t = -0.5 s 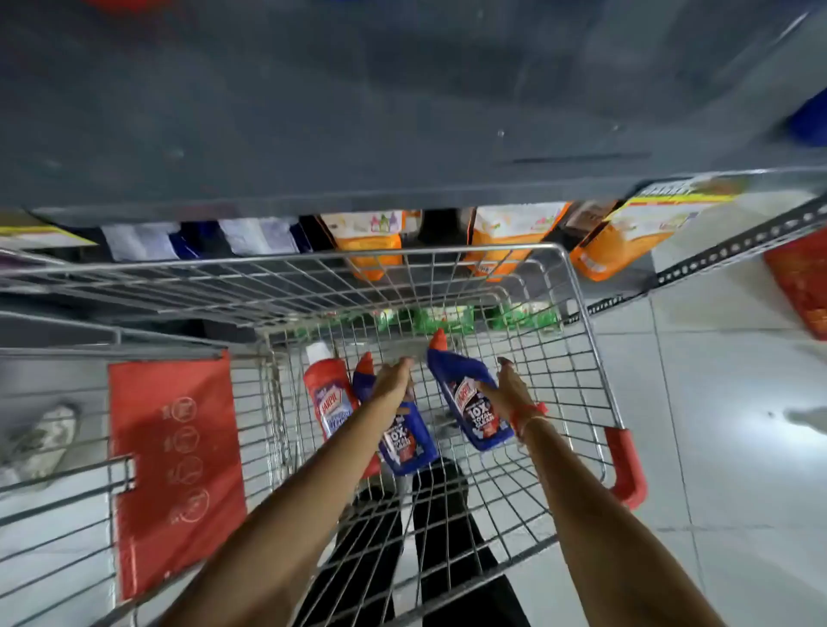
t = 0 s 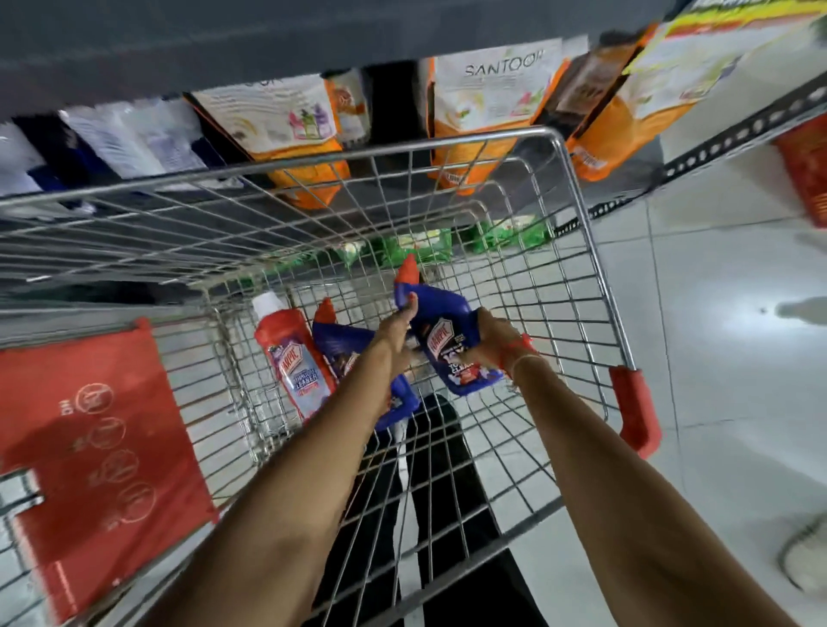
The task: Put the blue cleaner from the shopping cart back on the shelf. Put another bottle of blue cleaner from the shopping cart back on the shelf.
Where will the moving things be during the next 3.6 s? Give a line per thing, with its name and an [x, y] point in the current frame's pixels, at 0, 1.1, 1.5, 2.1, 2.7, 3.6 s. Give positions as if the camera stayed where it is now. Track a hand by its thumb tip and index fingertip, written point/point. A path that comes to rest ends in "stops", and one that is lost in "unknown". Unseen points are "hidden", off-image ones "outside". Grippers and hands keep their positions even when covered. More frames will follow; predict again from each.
right hand: [456, 361]/[472, 327] outside outside [373, 394]/[393, 361] [385, 383]/[391, 338] unknown

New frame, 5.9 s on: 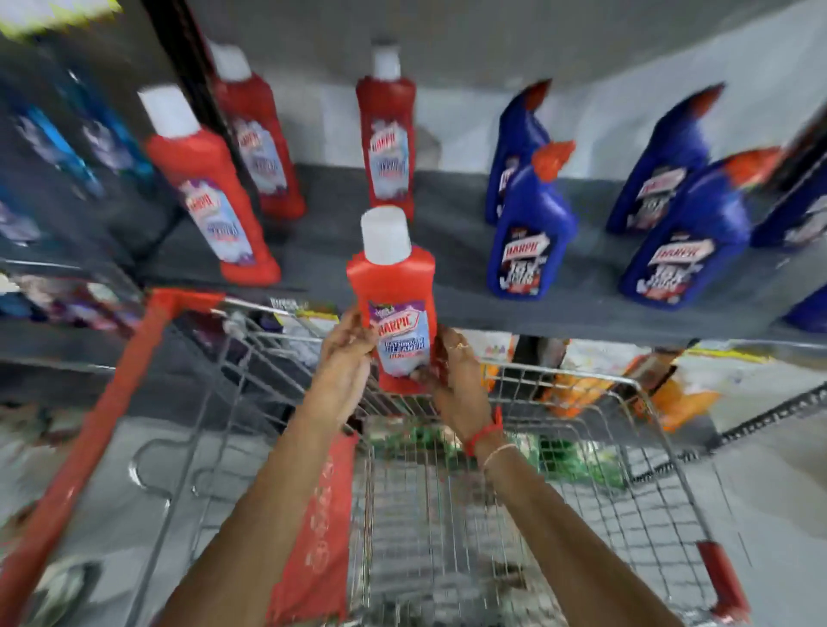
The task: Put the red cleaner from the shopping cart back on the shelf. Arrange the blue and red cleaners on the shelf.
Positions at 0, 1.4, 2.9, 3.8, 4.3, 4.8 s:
red Harpic cleaner bottle with white cap: [394, 308] [385, 207] stops
left hand: [383, 320]/[382, 301] [511, 258]/[516, 258] [662, 270]/[668, 269] [518, 224]/[518, 228] [423, 270]/[434, 266] [378, 191]/[393, 211]
right hand: [431, 359]/[432, 332] [606, 312]/[614, 289] [732, 308]/[749, 287] [569, 247]/[560, 232] [540, 295]/[536, 278] [392, 237]/[405, 226]

